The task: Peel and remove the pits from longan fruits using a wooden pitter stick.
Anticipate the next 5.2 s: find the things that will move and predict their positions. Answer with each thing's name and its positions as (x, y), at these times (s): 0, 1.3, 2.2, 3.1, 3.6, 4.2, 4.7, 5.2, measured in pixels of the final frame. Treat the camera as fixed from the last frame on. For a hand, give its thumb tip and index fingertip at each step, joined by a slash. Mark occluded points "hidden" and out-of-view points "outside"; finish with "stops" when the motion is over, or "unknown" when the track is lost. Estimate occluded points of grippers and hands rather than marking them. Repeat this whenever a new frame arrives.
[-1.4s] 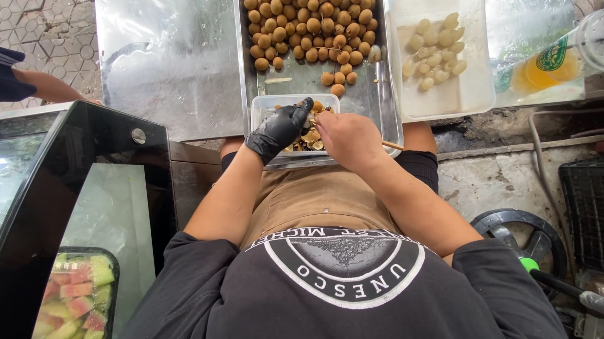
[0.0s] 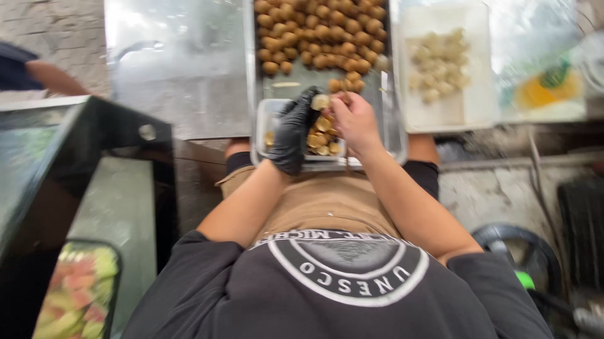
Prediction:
wooden pitter stick: (345, 141) hidden (355, 147) (361, 155) (365, 159) (320, 103) (310, 81) (303, 67)
peeled longan: (321, 102) (374, 120) (346, 122) hidden hidden hidden hidden hidden
small clear tub of longan peels: (302, 132) (302, 132) (302, 132) (313, 154) (308, 138) (287, 144) (325, 127) (325, 127)
left hand: (309, 99)/(315, 92) (291, 115)/(283, 106) (283, 129)/(279, 112) (321, 143)/(326, 122) (281, 107)/(281, 100) (251, 141)/(245, 125) (273, 129)/(261, 103) (261, 127)/(252, 111)
right hand: (334, 101)/(333, 99) (374, 116)/(369, 117) (351, 122)/(350, 119) (347, 133)/(356, 116) (361, 126)/(363, 113) (308, 116)/(311, 100) (277, 87)/(271, 65) (298, 73)/(308, 70)

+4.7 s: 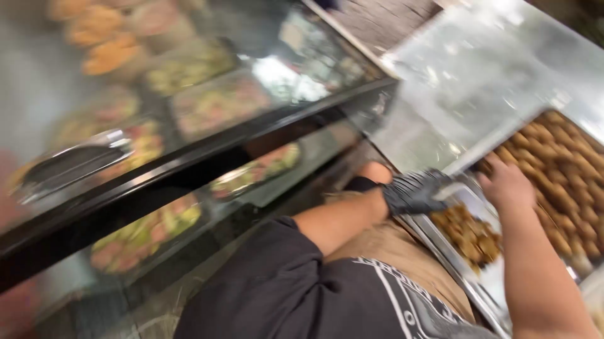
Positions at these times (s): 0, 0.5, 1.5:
wooden pitter stick: (509, 193) (498, 172) hidden
left hand: (450, 205)/(460, 176) (440, 194)/(440, 174) (525, 207)/(541, 192)
right hand: (479, 174)/(490, 154) (488, 173)/(498, 178) (542, 232)/(551, 220)

